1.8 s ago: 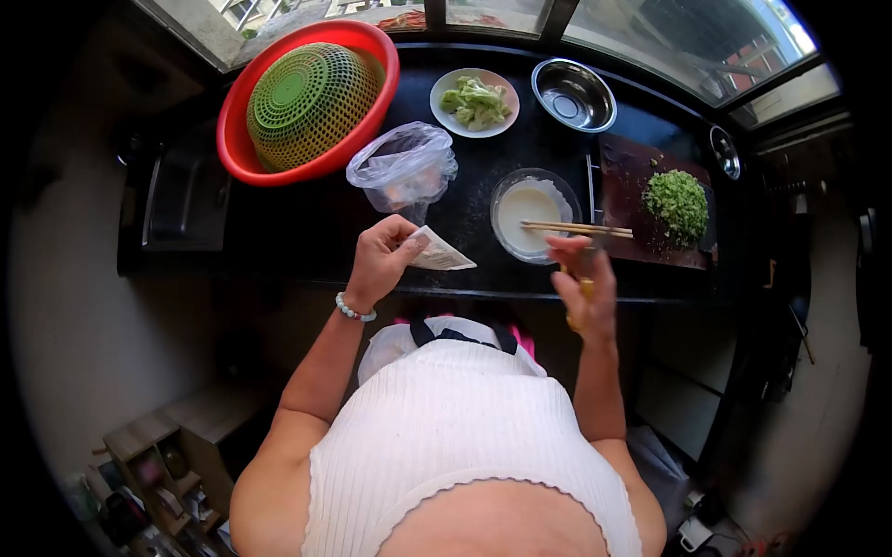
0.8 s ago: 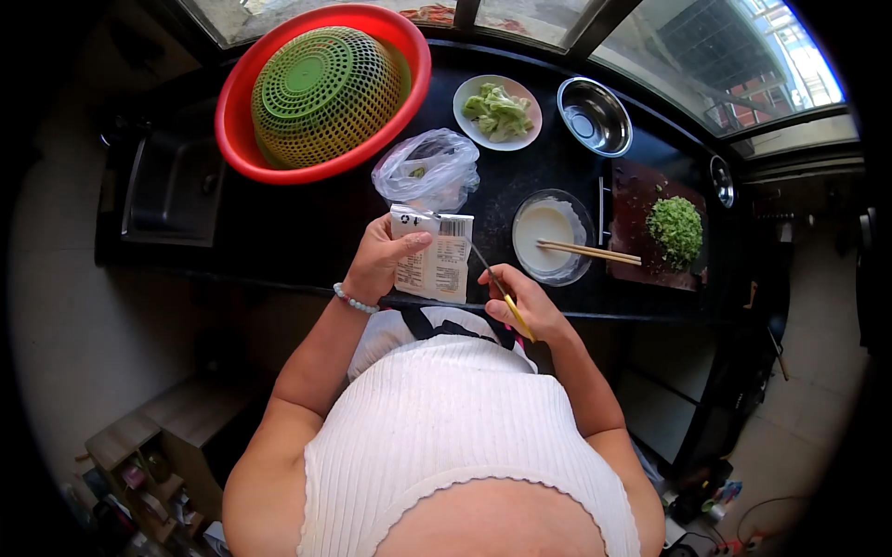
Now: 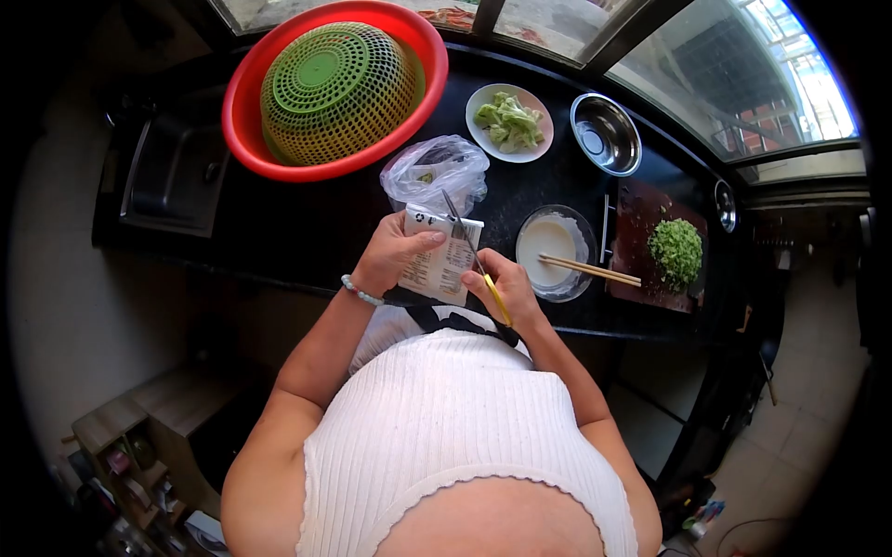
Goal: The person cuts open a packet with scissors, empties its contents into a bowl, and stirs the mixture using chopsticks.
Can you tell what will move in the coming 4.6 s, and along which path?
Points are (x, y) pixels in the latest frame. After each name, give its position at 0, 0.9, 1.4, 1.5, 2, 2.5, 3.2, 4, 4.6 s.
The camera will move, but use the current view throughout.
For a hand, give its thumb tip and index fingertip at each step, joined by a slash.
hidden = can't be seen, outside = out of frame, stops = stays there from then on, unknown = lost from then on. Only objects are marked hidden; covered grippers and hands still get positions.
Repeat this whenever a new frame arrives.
white printed packet: (439, 256) (399, 209) (350, 229) (357, 230) (464, 277) (499, 303) (480, 296) (553, 252) (566, 246)
gold-handled scissors: (477, 262) (436, 208) (456, 277) (480, 284) (651, 297) (633, 259) stops
left hand: (442, 237)/(445, 226) (401, 186)/(401, 176) (337, 207)/(337, 193) (341, 209)/(343, 195) (452, 221)/(468, 229) (530, 253)/(529, 270) (518, 244)/(514, 262) (526, 226)/(532, 227) (544, 241)/(549, 232)
right hand: (459, 276)/(470, 273) (416, 217)/(437, 219) (453, 306)/(465, 275) (468, 316)/(478, 282) (643, 308)/(660, 298) (642, 284)/(650, 273) (521, 267)/(514, 265) (587, 246)/(584, 246) (592, 240)/(587, 243)

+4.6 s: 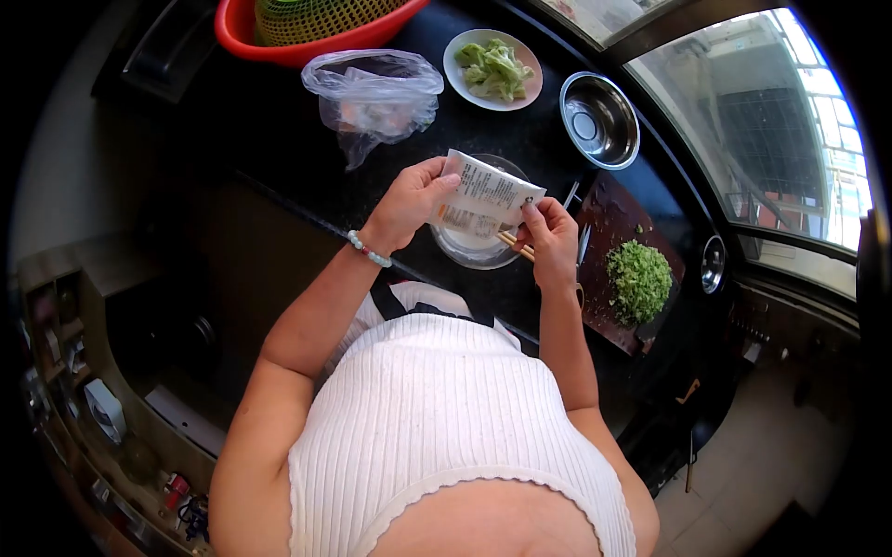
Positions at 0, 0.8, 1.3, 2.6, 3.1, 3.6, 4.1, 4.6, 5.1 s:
white printed packet: (488, 196) (464, 173) (460, 171) (493, 180) (490, 175) (503, 167) (509, 172) stops
pair of wooden chopsticks: (524, 249) (531, 240) (543, 248) (533, 249) (541, 248) (541, 245) (543, 244) (544, 242) (562, 233)
left hand: (458, 176)/(472, 172) (435, 152)/(449, 147) (433, 147)/(447, 146) (469, 168)/(472, 159) (479, 166)/(477, 159) (483, 166)/(480, 159) (487, 175)/(488, 165) (489, 173)/(495, 165) (493, 178)/(495, 169)
right hand: (525, 203)/(520, 206) (569, 258)/(571, 244) (564, 245)/(551, 242) (545, 241)/(532, 238) (555, 236)/(541, 236) (553, 229)/(539, 229) (561, 227)/(548, 226) (554, 229)/(540, 230) (569, 218)/(556, 219)

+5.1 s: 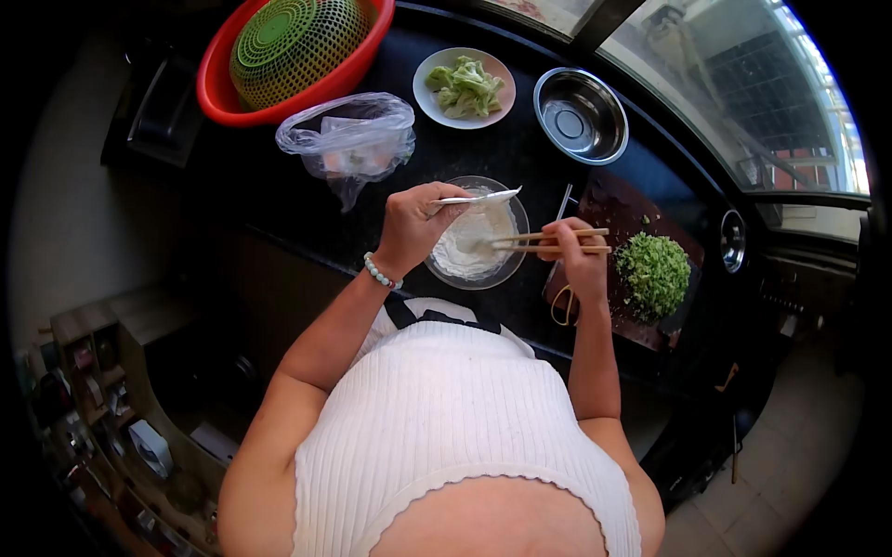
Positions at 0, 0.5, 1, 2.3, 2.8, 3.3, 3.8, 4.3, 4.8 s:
white printed packet: (475, 199) (478, 195) (475, 195) (486, 217) (479, 220) (484, 216) (482, 222) (465, 205) (465, 201)
left hand: (463, 203)/(463, 194) (463, 203)/(464, 192) (461, 202)/(458, 195) (450, 221)/(455, 210) (461, 225)/(461, 213) (459, 218)/(462, 208) (458, 229)/(464, 214) (443, 221)/(439, 217) (444, 215)/(434, 213)
right hand: (553, 226)/(541, 230) (552, 229)/(540, 232) (552, 229)/(539, 234) (514, 224)/(513, 215) (507, 227)/(505, 219) (505, 225)/(504, 215) (505, 229)/(510, 221) (530, 281)/(536, 258) (531, 241)/(529, 251)

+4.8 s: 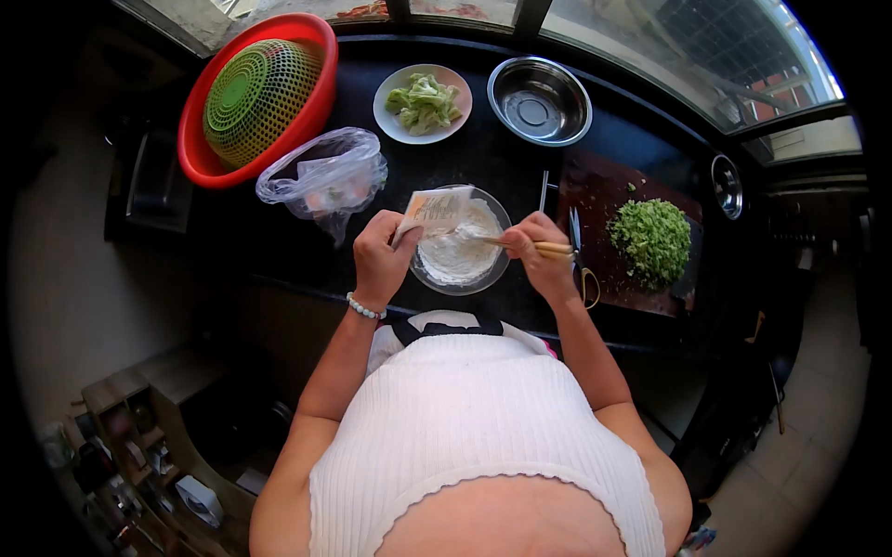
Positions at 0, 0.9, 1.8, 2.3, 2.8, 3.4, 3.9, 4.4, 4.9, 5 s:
white printed packet: (436, 212) (427, 211) (428, 216) (443, 214) (425, 216) (435, 210) (461, 224) (446, 229) (444, 204) (443, 205)
pair of wooden chopsticks: (524, 245) (503, 245) (507, 231) (507, 235) (508, 238) (525, 240) stops
left hand: (419, 229)/(409, 229) (422, 229)/(413, 229) (420, 232)/(414, 230) (423, 225)/(413, 231) (423, 230)/(415, 230) (420, 225)/(414, 221) (433, 238)/(433, 227) (423, 234)/(421, 225) stops
right hand: (506, 235)/(509, 245) (491, 228)/(486, 238) (495, 225)/(490, 230) (493, 224)/(486, 233) (504, 228)/(494, 236) (519, 231)/(513, 231) (499, 228)/(496, 217) (480, 235)/(482, 227) (471, 232)/(468, 222) (477, 229)/(474, 218)

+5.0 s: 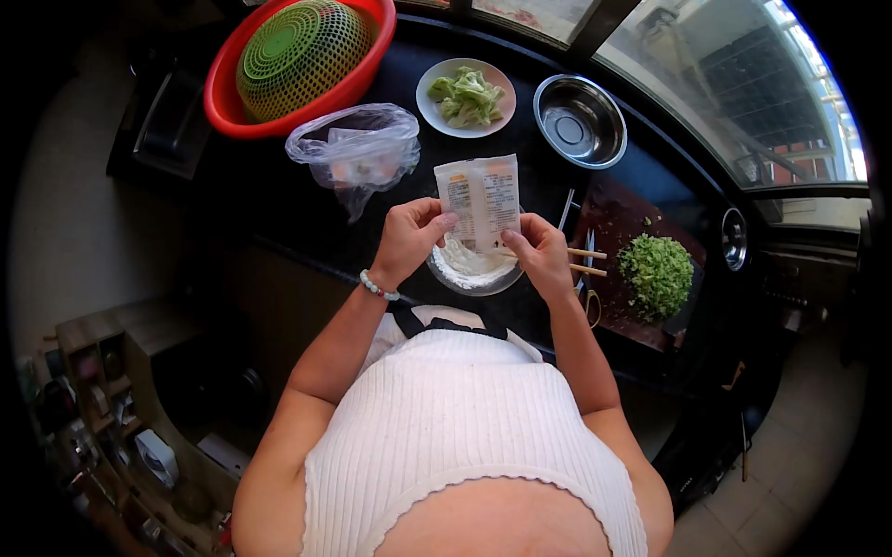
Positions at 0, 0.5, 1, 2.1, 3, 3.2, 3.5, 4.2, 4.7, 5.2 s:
white printed packet: (478, 202) (464, 206) (436, 214) (465, 218) (450, 212) (450, 210) (450, 208) (448, 208) (445, 207) (442, 205)
pair of wooden chopsticks: (548, 256) (548, 256) (548, 256) (548, 256) (530, 267) (547, 247) (539, 241) (531, 251) (524, 260) (530, 247)
left hand: (454, 216)/(456, 218) (439, 229)/(441, 226) (423, 246)/(431, 219) (440, 231)/(447, 222) (424, 224)/(429, 219) (423, 223)/(428, 217) (424, 221)/(428, 217) (422, 219)/(427, 215) (416, 221)/(422, 214) (415, 219)/(418, 212)
right hand: (505, 232)/(504, 220) (492, 245)/(516, 230) (451, 239)/(462, 227) (519, 302)/(519, 284) (510, 258)/(506, 253) (529, 238)/(528, 239) (523, 232)/(523, 235) (520, 238)/(516, 243) (505, 243)/(504, 246) (505, 240)/(504, 238)

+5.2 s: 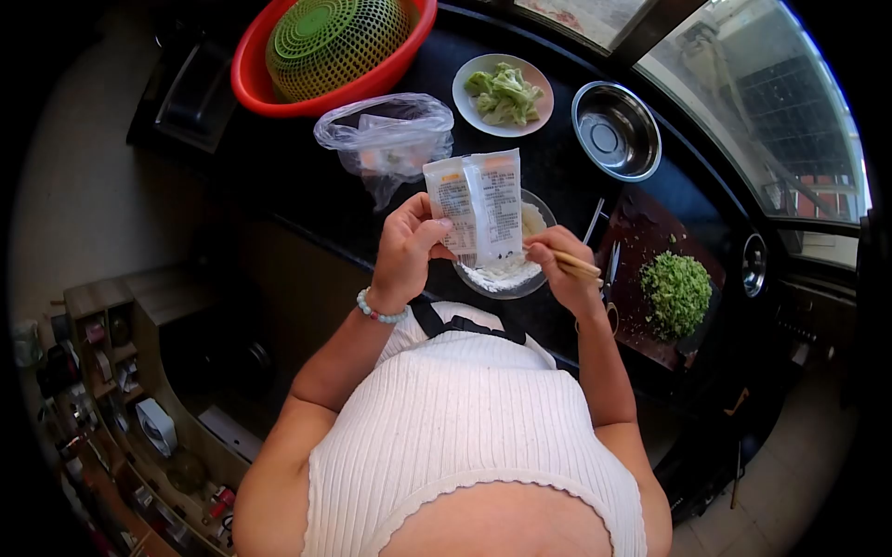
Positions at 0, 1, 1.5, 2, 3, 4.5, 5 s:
pair of wooden chopsticks: (559, 258) (574, 248) (551, 268) (560, 255) (579, 243) (577, 240) (564, 261)
right hand: (534, 247)/(533, 245) (558, 234)/(553, 243) (534, 250)/(532, 254) (538, 243)/(535, 244) (566, 227)/(561, 236) (557, 232)/(554, 236) (552, 244)/(547, 252)

